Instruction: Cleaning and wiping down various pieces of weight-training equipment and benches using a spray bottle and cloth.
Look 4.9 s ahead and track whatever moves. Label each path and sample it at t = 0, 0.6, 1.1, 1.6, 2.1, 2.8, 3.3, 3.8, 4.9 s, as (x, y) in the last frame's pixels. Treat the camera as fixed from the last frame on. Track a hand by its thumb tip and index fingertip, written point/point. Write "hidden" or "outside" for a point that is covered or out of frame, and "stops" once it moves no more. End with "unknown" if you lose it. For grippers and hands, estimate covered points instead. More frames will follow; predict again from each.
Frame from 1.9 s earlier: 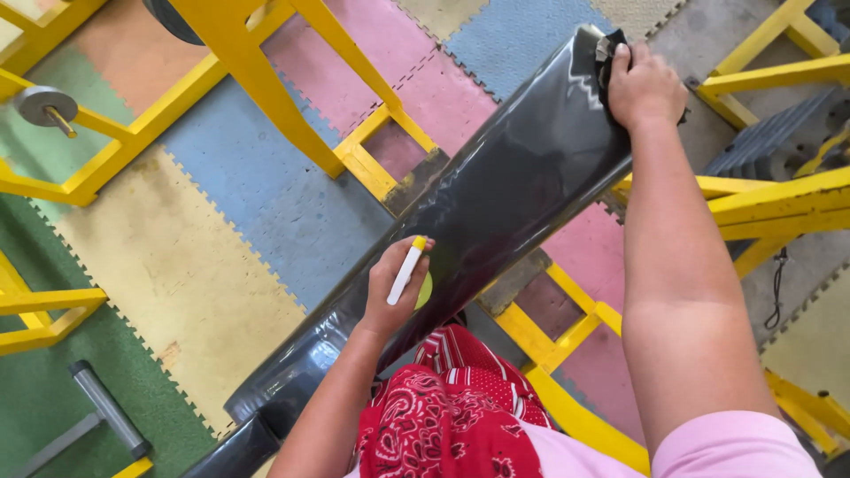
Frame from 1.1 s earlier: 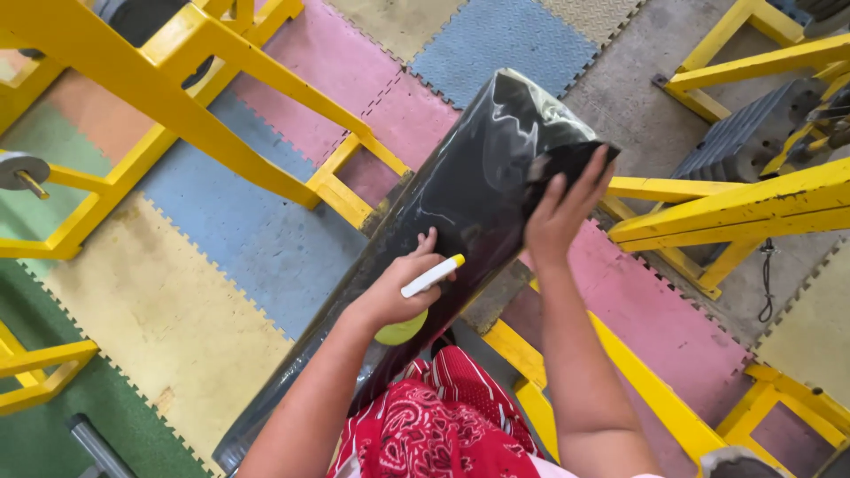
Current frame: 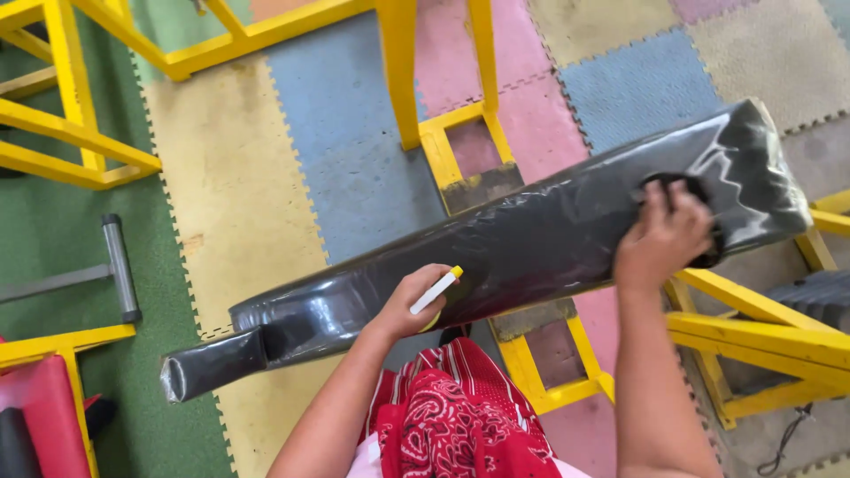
yellow-green spray bottle with white trigger head: (432, 295) (285, 399) (237, 454) (267, 395) (286, 343) (269, 371) (283, 347) (215, 455) (312, 417)
black cleaning cloth: (680, 212) (342, 338) (272, 408) (417, 242) (380, 238) (289, 301) (433, 213) (372, 290) (468, 277)
left hand: (441, 298)/(453, 277) (294, 399)/(294, 378) (241, 455)/(243, 442) (276, 395)/(266, 366) (294, 339)/(280, 312) (276, 363)/(260, 343) (291, 346)/(281, 316) (224, 454)/(219, 421) (322, 417)/(318, 385)
right hand: (647, 212)/(647, 192) (358, 317)/(350, 308) (272, 395)/(264, 392) (405, 259)/(414, 240) (372, 243)/(390, 229) (303, 325)/(282, 310) (418, 241)/(418, 213) (353, 313)/(360, 284) (468, 310)/(447, 284)

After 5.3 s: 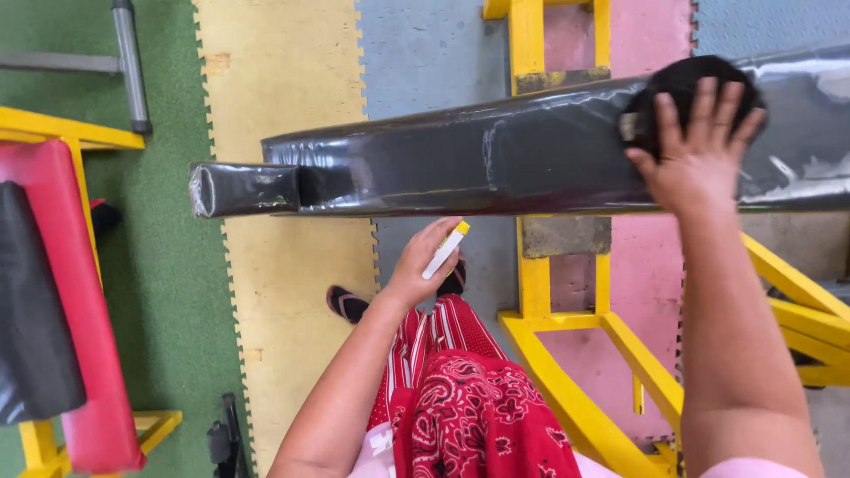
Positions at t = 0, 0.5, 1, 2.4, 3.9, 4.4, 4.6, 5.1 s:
yellow-green spray bottle with white trigger head: (444, 254) (362, 286) (284, 315) (114, 194) (95, 289) (109, 361) (111, 357) (111, 266)
black cleaning cloth: (693, 106) (441, 146) (343, 202) (332, 131) (303, 179) (225, 168) (259, 152) (235, 176)
left hand: (456, 251)/(456, 218) (372, 279)/(360, 251) (289, 307)/(277, 287) (121, 181)/(118, 164) (97, 274)/(95, 262) (114, 345)/(107, 332) (116, 340)/(110, 328) (115, 249)/(112, 238)
right hand: (625, 152)/(659, 95) (434, 187)/(422, 152) (360, 232)/(337, 219) (326, 148)/(327, 126) (301, 182)/(305, 177) (214, 176)/(235, 151) (254, 158)/(274, 148) (237, 173)/(242, 156)

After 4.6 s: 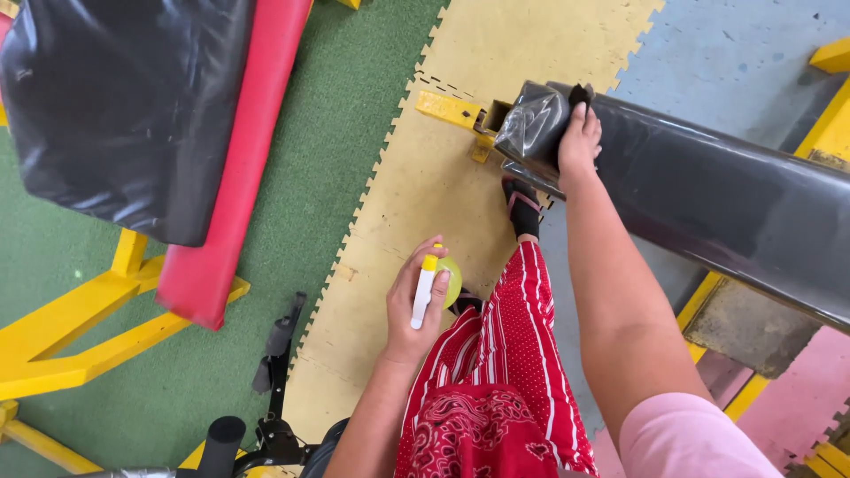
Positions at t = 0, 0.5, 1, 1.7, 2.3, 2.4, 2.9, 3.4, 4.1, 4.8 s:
yellow-green spray bottle with white trigger head: (430, 287) (480, 180) (475, 127) (432, 162) (433, 243) (434, 261) (434, 309) (472, 269) (478, 115) (262, 88)
black cleaning cloth: (579, 101) (556, 119) (505, 98) (492, 122) (495, 117) (495, 101) (551, 126) (586, 158) (517, 36) (305, 48)
left hand: (444, 271)/(440, 251) (496, 162)/(490, 144) (483, 109)/(473, 93) (435, 148)/(419, 135) (442, 229)/(426, 207) (442, 246)/(426, 224) (445, 297)/(431, 270) (485, 258)/(477, 230) (490, 112)/(479, 70) (279, 102)/(278, 67)
right hand: (579, 107)/(590, 105) (569, 118)/(575, 100) (518, 81)/(511, 110) (484, 169)/(484, 157) (500, 184)/(488, 168) (497, 159)/(495, 138) (526, 161)/(533, 124) (589, 145)/(584, 144) (548, 8)/(530, 35) (300, 20)/(302, 30)

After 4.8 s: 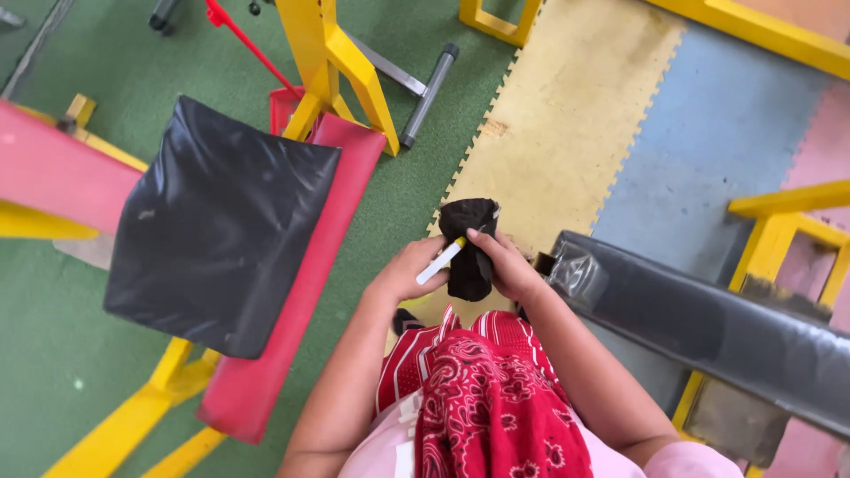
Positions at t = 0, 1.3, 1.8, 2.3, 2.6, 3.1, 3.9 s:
yellow-green spray bottle with white trigger head: (436, 266) (513, 99) (606, 116) (693, 31) outside outside outside
black cleaning cloth: (469, 244) (559, 88) (651, 145) (719, 71) (771, 31) outside outside
left hand: (447, 275)/(448, 253) (508, 102)/(517, 101) (600, 120)/(612, 126) (692, 40)/(705, 45) outside outside outside
right hand: (475, 233)/(462, 230) (582, 81)/(562, 73) (646, 157)/(646, 140) (722, 79)/(724, 71) (786, 38)/(778, 32) outside outside

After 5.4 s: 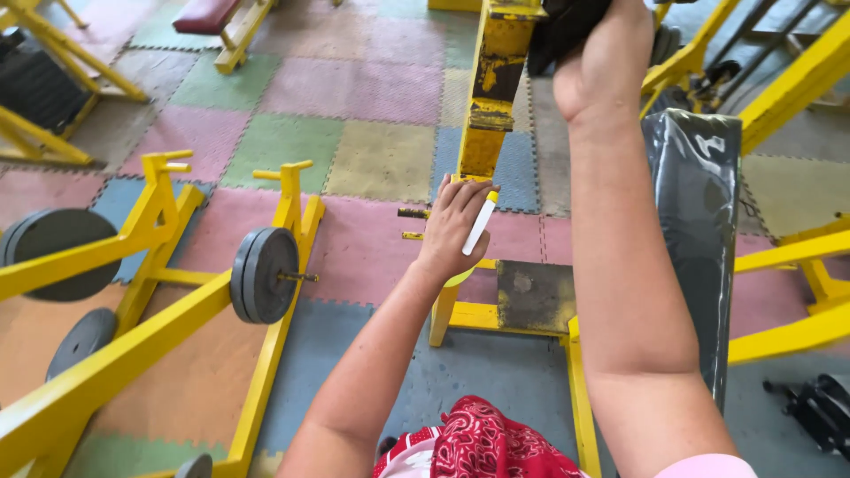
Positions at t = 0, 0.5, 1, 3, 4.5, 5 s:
yellow-green spray bottle with white trigger head: (473, 236) (462, 238) (455, 235) (480, 239) (513, 227) (482, 246)
black cleaning cloth: (563, 27) outside hidden hidden (479, 211) (498, 195)
left hand: (479, 232)/(496, 188) (469, 236)/(485, 189) (461, 238)/(477, 187) (482, 235)/(499, 188) (512, 223)/(514, 182) (481, 243)/(493, 187)

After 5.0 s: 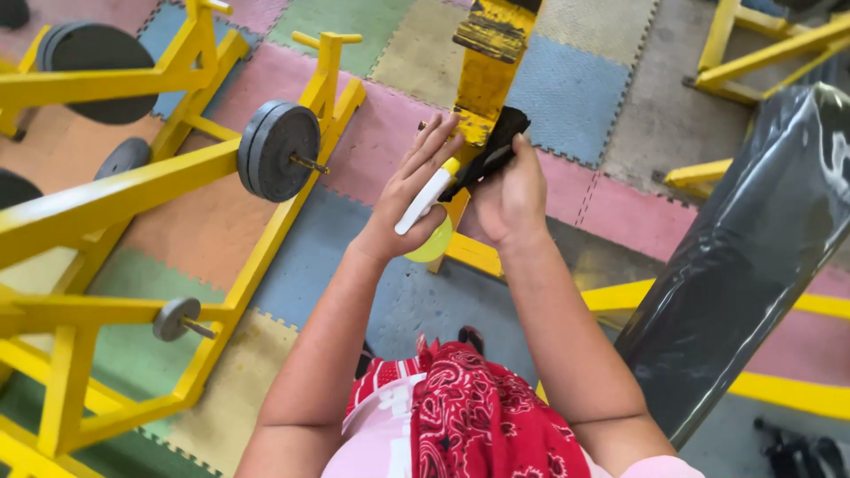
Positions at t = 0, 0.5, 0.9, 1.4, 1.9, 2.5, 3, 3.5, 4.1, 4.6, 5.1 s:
yellow-green spray bottle with white trigger head: (426, 210) (331, 264) (303, 296) (344, 286) (342, 300) (368, 318) (383, 290) (391, 285) (412, 288) (419, 296) (422, 293)
black cleaning cloth: (494, 146) (453, 206) (447, 207) (393, 263) (393, 176) (447, 205) (440, 243) (441, 256) (462, 272) (474, 248) (498, 259)
left hand: (432, 204)/(461, 139) (340, 269)/(359, 220) (313, 300)/(327, 277) (350, 289)/(351, 281) (348, 306)/(352, 283) (373, 319)/(375, 298) (390, 290)/(392, 275) (398, 286)/(400, 272) (414, 291)/(419, 278) (423, 296)/(428, 283) (427, 294)/(431, 280)
right hand: (518, 136)/(485, 117) (487, 188)/(475, 173) (477, 209)/(462, 194) (413, 256)/(413, 247) (379, 208)/(374, 180) (441, 229)/(429, 212) (435, 252)/(429, 239) (433, 265)/(434, 254) (462, 277)/(456, 266) (463, 251)/(472, 240) (480, 262)/(494, 251)

